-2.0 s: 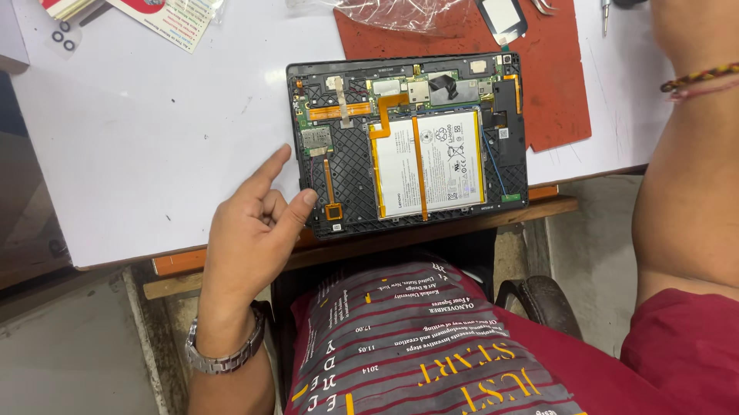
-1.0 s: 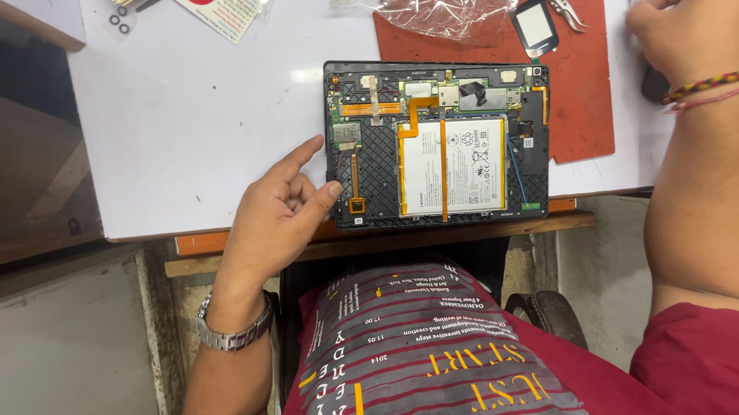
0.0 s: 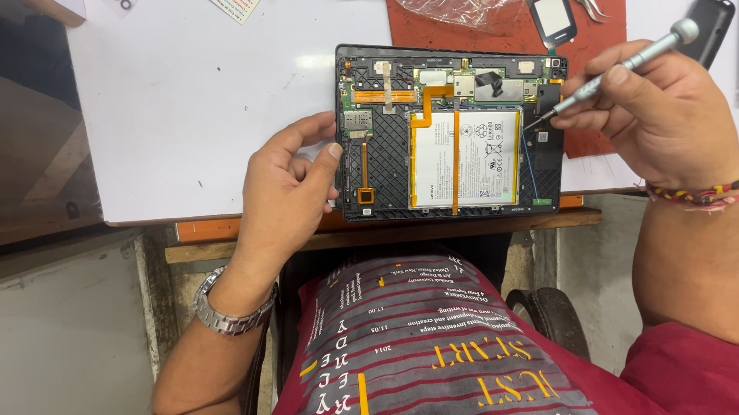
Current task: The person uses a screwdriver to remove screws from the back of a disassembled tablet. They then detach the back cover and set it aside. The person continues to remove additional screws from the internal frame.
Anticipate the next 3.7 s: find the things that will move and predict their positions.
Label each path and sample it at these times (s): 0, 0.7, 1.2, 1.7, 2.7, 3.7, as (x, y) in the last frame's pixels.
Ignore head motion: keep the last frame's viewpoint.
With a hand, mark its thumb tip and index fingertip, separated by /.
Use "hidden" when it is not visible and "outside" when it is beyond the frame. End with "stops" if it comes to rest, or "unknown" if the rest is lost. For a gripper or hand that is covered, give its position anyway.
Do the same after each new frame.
silver precision screwdriver: (618, 71) (499, 23) (471, 19) (472, 18) (474, 20) (482, 21)
left hand: (336, 149)/(334, 119) (361, 33)/(352, 7) (364, 44)/(363, 21) (366, 43)/(368, 15) (372, 55)/(375, 17) (375, 51)/(378, 13)
right hand: (623, 72)/(599, 70) (516, 35)/(516, 38) (471, 29)/(464, 26) (475, 31)/(478, 28) (452, 51)/(476, 25) (466, 46)/(447, 10)

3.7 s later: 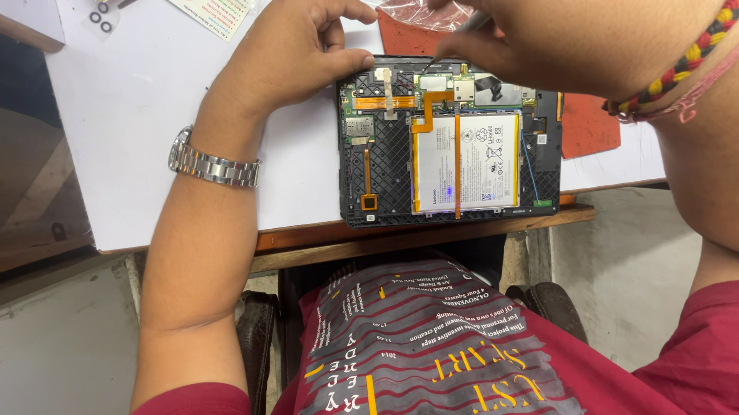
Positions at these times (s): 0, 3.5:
silver precision screwdriver: (471, 25) (431, 35)
left hand: (367, 58)/(368, 22) (352, 73)/(361, 26)
right hand: (456, 49)/(435, 16) (425, 55)/(419, 22)

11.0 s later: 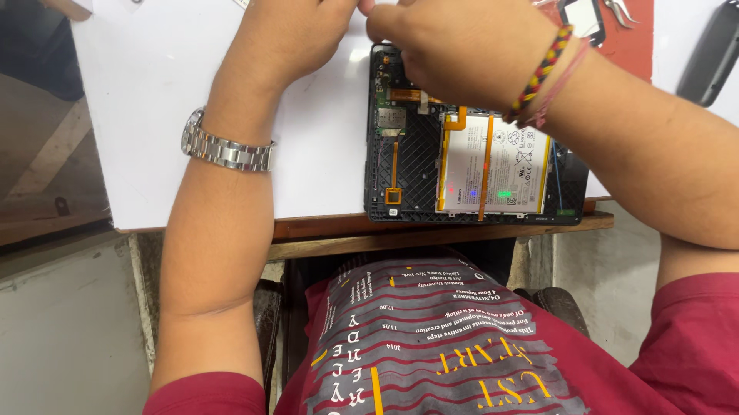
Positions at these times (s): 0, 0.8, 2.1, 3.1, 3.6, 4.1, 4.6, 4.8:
black oblong phone casing: (710, 55) (710, 55) (665, 51) (683, 59) stops
right hand: (415, 37)/(382, 26) (465, 44)/(471, 33) (651, 78)/(701, 41) (440, 58)/(434, 47) (444, 65)/(439, 55) (437, 59)/(433, 40) (658, 38)/(680, 36) (667, 59)/(685, 56)

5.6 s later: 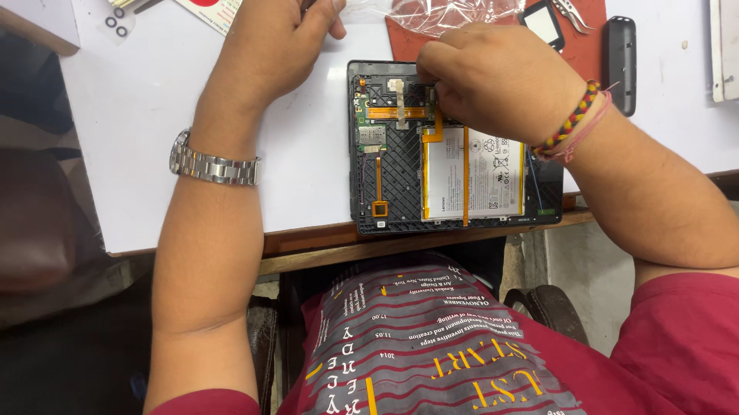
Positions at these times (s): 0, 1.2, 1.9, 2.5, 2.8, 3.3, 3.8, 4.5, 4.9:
silver precision screwdriver: hidden hidden hidden hidden hidden hidden hidden (414, 21) (433, 58)
left hand: outside/(334, 31) outside/(327, 39) outside/(331, 39) outside/(337, 37) outside/(337, 38) outside/(331, 39) outside/(338, 28) (385, 51)/(396, 39) (392, 79)/(406, 69)
right hand: (442, 84)/(439, 72) (629, 75)/(644, 67) (498, 86)/(505, 78) (461, 80)/(461, 73) (500, 70)/(507, 54) (622, 96)/(639, 89) (624, 76)/(635, 72) (421, 101)/(430, 77) (432, 114)/(450, 80)

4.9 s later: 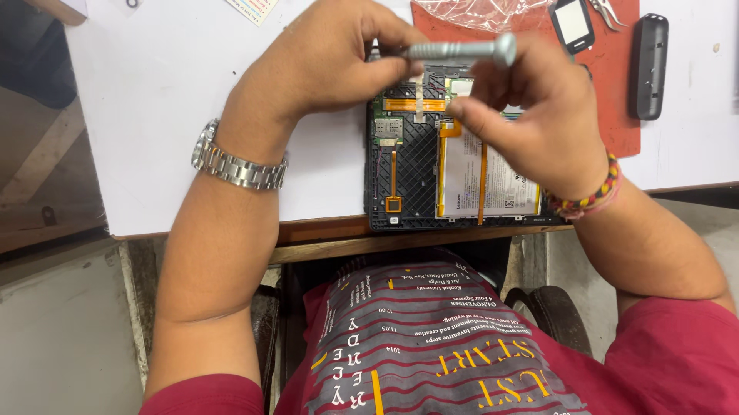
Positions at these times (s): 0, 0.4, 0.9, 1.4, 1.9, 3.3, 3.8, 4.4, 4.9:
silver precision screwdriver: (453, 51) (492, 81) (524, 89) (509, 96) (493, 127) (546, 367) (521, 370) (493, 375) (536, 282)
black plastic internal frame piece: (427, 81) (427, 81) (427, 81) (427, 81) (421, 81) (428, 106) stops
left hand: (409, 70)/(424, 60) (417, 99)/(442, 58) (398, 94)/(416, 50) (400, 93)/(409, 54) (399, 94)/(411, 72) (380, 99)/(412, 59) (377, 97)/(412, 57) (375, 100)/(405, 55) (379, 102)/(409, 61)
right hand: (449, 109)/(470, 74) (480, 90)/(501, 73) (486, 92)/(507, 86) (473, 105)/(486, 91) (456, 132)/(472, 125) (520, 401)/outside unknown

